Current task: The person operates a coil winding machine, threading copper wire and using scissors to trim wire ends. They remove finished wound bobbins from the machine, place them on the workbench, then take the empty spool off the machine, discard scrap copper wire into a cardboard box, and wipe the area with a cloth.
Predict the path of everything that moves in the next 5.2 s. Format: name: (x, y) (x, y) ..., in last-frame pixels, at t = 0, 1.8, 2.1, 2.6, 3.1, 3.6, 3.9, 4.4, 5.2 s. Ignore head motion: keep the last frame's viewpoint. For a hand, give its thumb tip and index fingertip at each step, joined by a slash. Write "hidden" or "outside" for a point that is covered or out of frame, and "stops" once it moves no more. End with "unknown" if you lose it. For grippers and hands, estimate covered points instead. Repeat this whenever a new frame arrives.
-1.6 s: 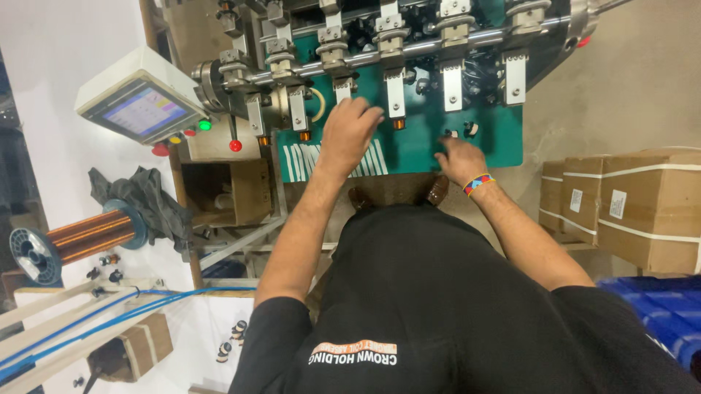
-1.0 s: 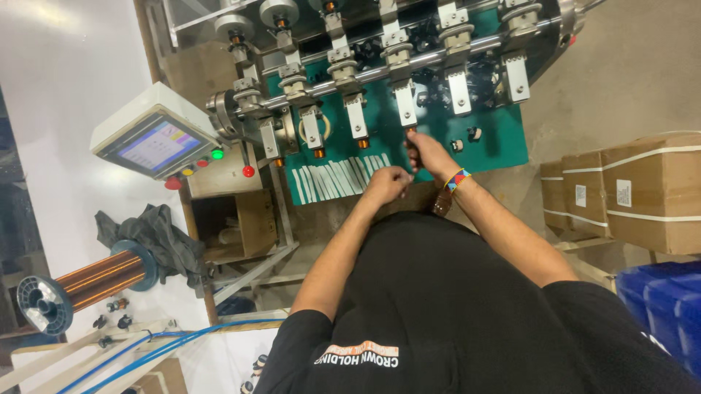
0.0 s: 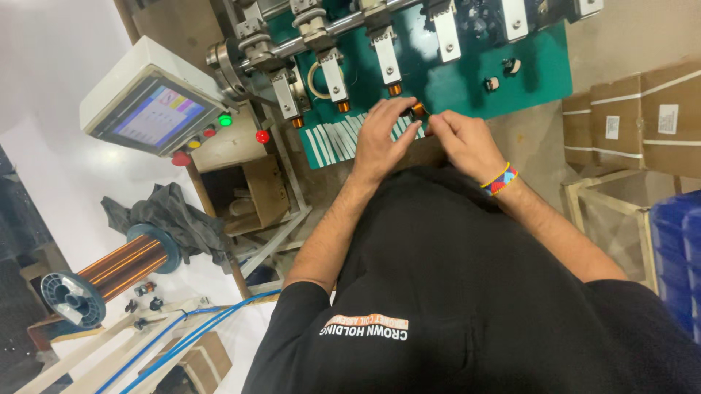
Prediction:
copper-wound bobbin: (417, 111) (384, 147) (362, 160) (355, 161) (408, 124) (425, 117) (401, 125) (384, 146) (422, 142)
white tape strip: (413, 119) (413, 119) (413, 119) (413, 119) (421, 144) (428, 141) (410, 146) (386, 147) hidden
left hand: (417, 127)/(413, 102) (387, 158)/(380, 141) (367, 166)/(360, 150) (362, 168)/(355, 152) (415, 138)/(407, 101) (422, 133)/(420, 111) (399, 137)/(395, 114) (373, 147)/(383, 134) (426, 144)/(414, 123)
right hand: (437, 120)/(433, 131) outside (418, 119)/(420, 95) (412, 111)/(416, 105) (421, 127)/(418, 111) (446, 151)/(444, 157) (423, 135)/(417, 148) (400, 140)/(400, 136) (432, 149)/(425, 137)

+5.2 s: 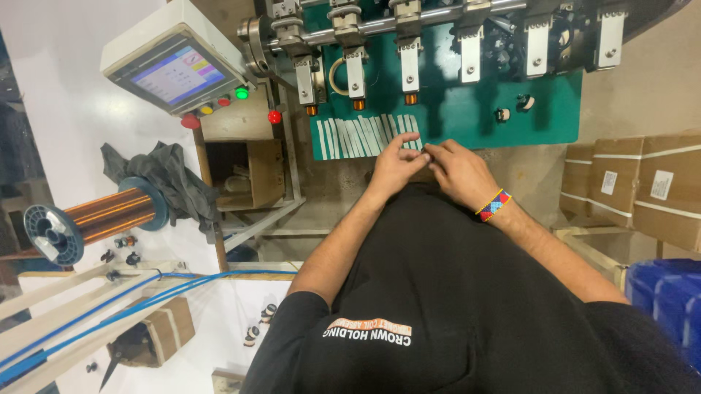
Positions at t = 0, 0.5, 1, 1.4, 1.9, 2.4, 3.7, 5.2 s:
copper-wound bobbin: (426, 154) (475, 119) (472, 99) stops
copper-wound bobbin: (411, 97) (411, 97) (411, 97) (400, 131) (406, 146) (429, 146) (386, 144) (429, 150)
white tape strip: (415, 128) (415, 128) hidden hidden hidden hidden (402, 163) (433, 154)
left hand: (429, 158)/(422, 136) (420, 70)/(416, 68) (393, 112)/(391, 120) (383, 146)/(382, 133) (393, 150)/(398, 127) (414, 157)/(414, 140) (394, 158)/(389, 126) (428, 161)/(418, 129)
right hand: (434, 164)/(431, 150) (472, 129)/(473, 111) (415, 113)/(411, 105) (397, 123)/(397, 146) (408, 131)/(399, 156) (430, 152)/(430, 151) (406, 152)/(401, 141) (438, 148)/(434, 140)

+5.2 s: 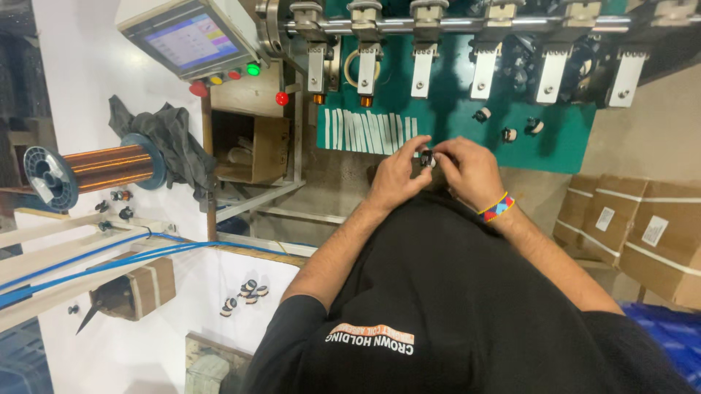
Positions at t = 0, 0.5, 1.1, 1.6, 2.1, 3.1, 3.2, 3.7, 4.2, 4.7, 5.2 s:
copper-wound bobbin: (426, 159) (484, 136) (508, 117) stops
copper-wound bobbin: (366, 101) (366, 101) (366, 101) (384, 153) (412, 151) (364, 160) (361, 157) (390, 144) (412, 159) (419, 167) (447, 154)
white tape strip: (414, 128) (414, 128) (414, 128) (414, 128) (414, 128) (414, 128) (410, 139) (395, 175) (407, 161) (423, 170) hidden
left hand: (426, 168)/(422, 135) (372, 82)/(363, 75) (361, 114)/(366, 116) (375, 172)/(382, 151) (408, 160)/(419, 144) (369, 170)/(367, 153) (370, 168)/(366, 150) (394, 160)/(402, 137) (400, 154)/(415, 150) (424, 177)/(423, 140) (385, 117)/(369, 110)
right hand: (437, 158)/(435, 149) (483, 137)/(488, 128) (386, 115)/(385, 105) (399, 142)/(400, 170) (432, 160)/(429, 165) (413, 121)/(415, 117) (410, 130)/(412, 129) (405, 153)/(410, 134) (429, 161)/(426, 152) (433, 160)/(433, 156) (450, 152)/(453, 145)

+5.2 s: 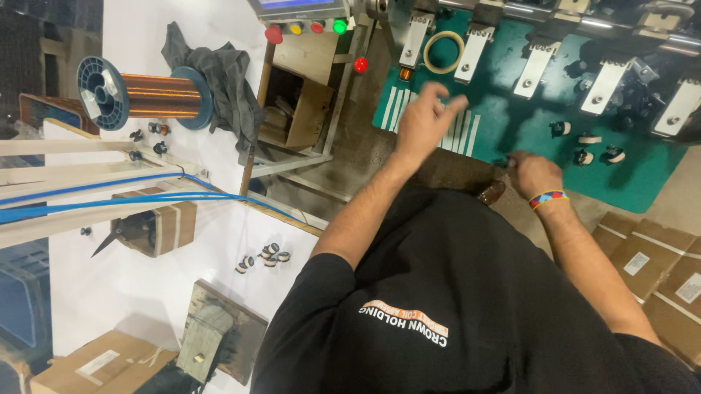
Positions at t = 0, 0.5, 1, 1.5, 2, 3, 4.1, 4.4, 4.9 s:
copper-wound bobbin: (512, 163) (544, 131) stops
copper-wound bobbin: (405, 73) (405, 73) (412, 112) (468, 117) (494, 152) (405, 139) (546, 155) (596, 172) (603, 196)
white tape strip: (473, 135) (473, 135) (473, 135) (473, 135) (473, 135) (473, 135) (519, 168) (547, 185) (551, 189)
left hand: (463, 110)/(446, 98) (381, 60)/(377, 62) (402, 116)/(400, 107) (461, 135)/(468, 111) (477, 164)/(483, 145) (406, 152)/(406, 135) (510, 157)/(520, 144) (539, 177)/(554, 157) (534, 181)/(542, 175)
right hand: (511, 162)/(514, 155) (451, 150)/(457, 133) (427, 110)/(417, 128) (480, 142)/(464, 155) (506, 157)/(503, 156) (483, 120)/(484, 110) (529, 195)/(525, 197) (557, 191)/(545, 200) (571, 205)/(578, 205)

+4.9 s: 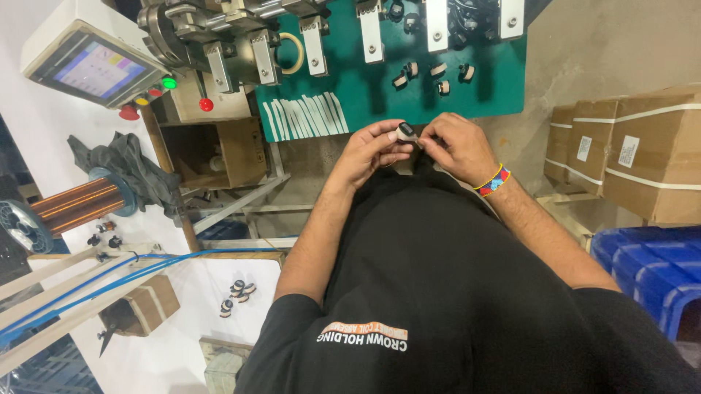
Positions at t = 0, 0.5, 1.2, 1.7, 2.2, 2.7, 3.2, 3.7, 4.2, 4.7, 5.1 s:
copper-wound bobbin: (406, 132) (400, 134) (398, 120) (416, 147) hidden hidden hidden hidden hidden hidden hidden
handful of empty black bobbins: hidden hidden hidden hidden hidden hidden hidden (341, 108) (330, 115) (389, 127) (424, 131)
empty black bobbin: hidden hidden hidden hidden hidden hidden hidden hidden hidden (413, 80) (477, 76)
left hand: (392, 134)/(402, 123) (390, 132)/(403, 124) (401, 118)/(399, 106) (422, 43)/(426, 12) (423, 20)/outside (418, 16)/outside (398, 35)/(395, 3) (335, 77)/(362, 79) (318, 92)/(343, 91) (396, 97)/(410, 109) (426, 106)/(441, 106)
right hand: (423, 142)/(429, 140) (414, 126)/(416, 119) (399, 129)/(403, 115) (417, 153)/(424, 143) (443, 207)/(444, 209) (444, 206)/(447, 208) (442, 200)/(444, 198) (434, 68)/(440, 47) (434, 46)/(436, 14) (421, 89)/(419, 90) (475, 89)/(475, 86)

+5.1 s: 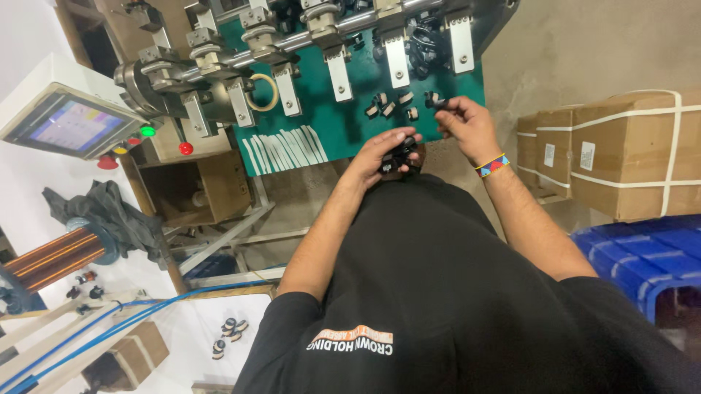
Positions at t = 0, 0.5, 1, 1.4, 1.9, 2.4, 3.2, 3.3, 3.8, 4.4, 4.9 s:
handful of empty black bobbins: (399, 155) (377, 154) (387, 141) (370, 157) (376, 156) (359, 137) (334, 161) (329, 153) (323, 147) (307, 171) (294, 184)
empty black bobbin: (440, 105) (464, 84) stops
empty black bobbin: hidden hidden hidden (392, 127) (401, 106) (404, 96) stops
empty black bobbin: hidden hidden hidden hidden hidden hidden hidden hidden (333, 139) (331, 117) (333, 119)
left hand: (398, 133)/(412, 131) (372, 133)/(387, 128) (398, 141)/(402, 124) (371, 124)/(388, 135) (380, 133)/(391, 131) (370, 140)/(365, 119) (342, 150)/(339, 139) (341, 151)/(335, 136) (331, 149)/(328, 125) (311, 152)/(317, 146) (301, 163)/(311, 154)
right hand: (440, 114)/(440, 110) (469, 87)/(461, 90) (426, 120)/(414, 131) (398, 136)/(393, 120) (411, 114)/(412, 106) (401, 113)/(394, 115) (374, 103)/(369, 109) (377, 103)/(372, 110) (351, 133)/(346, 127) (333, 125)/(333, 121) (337, 117)/(336, 120)

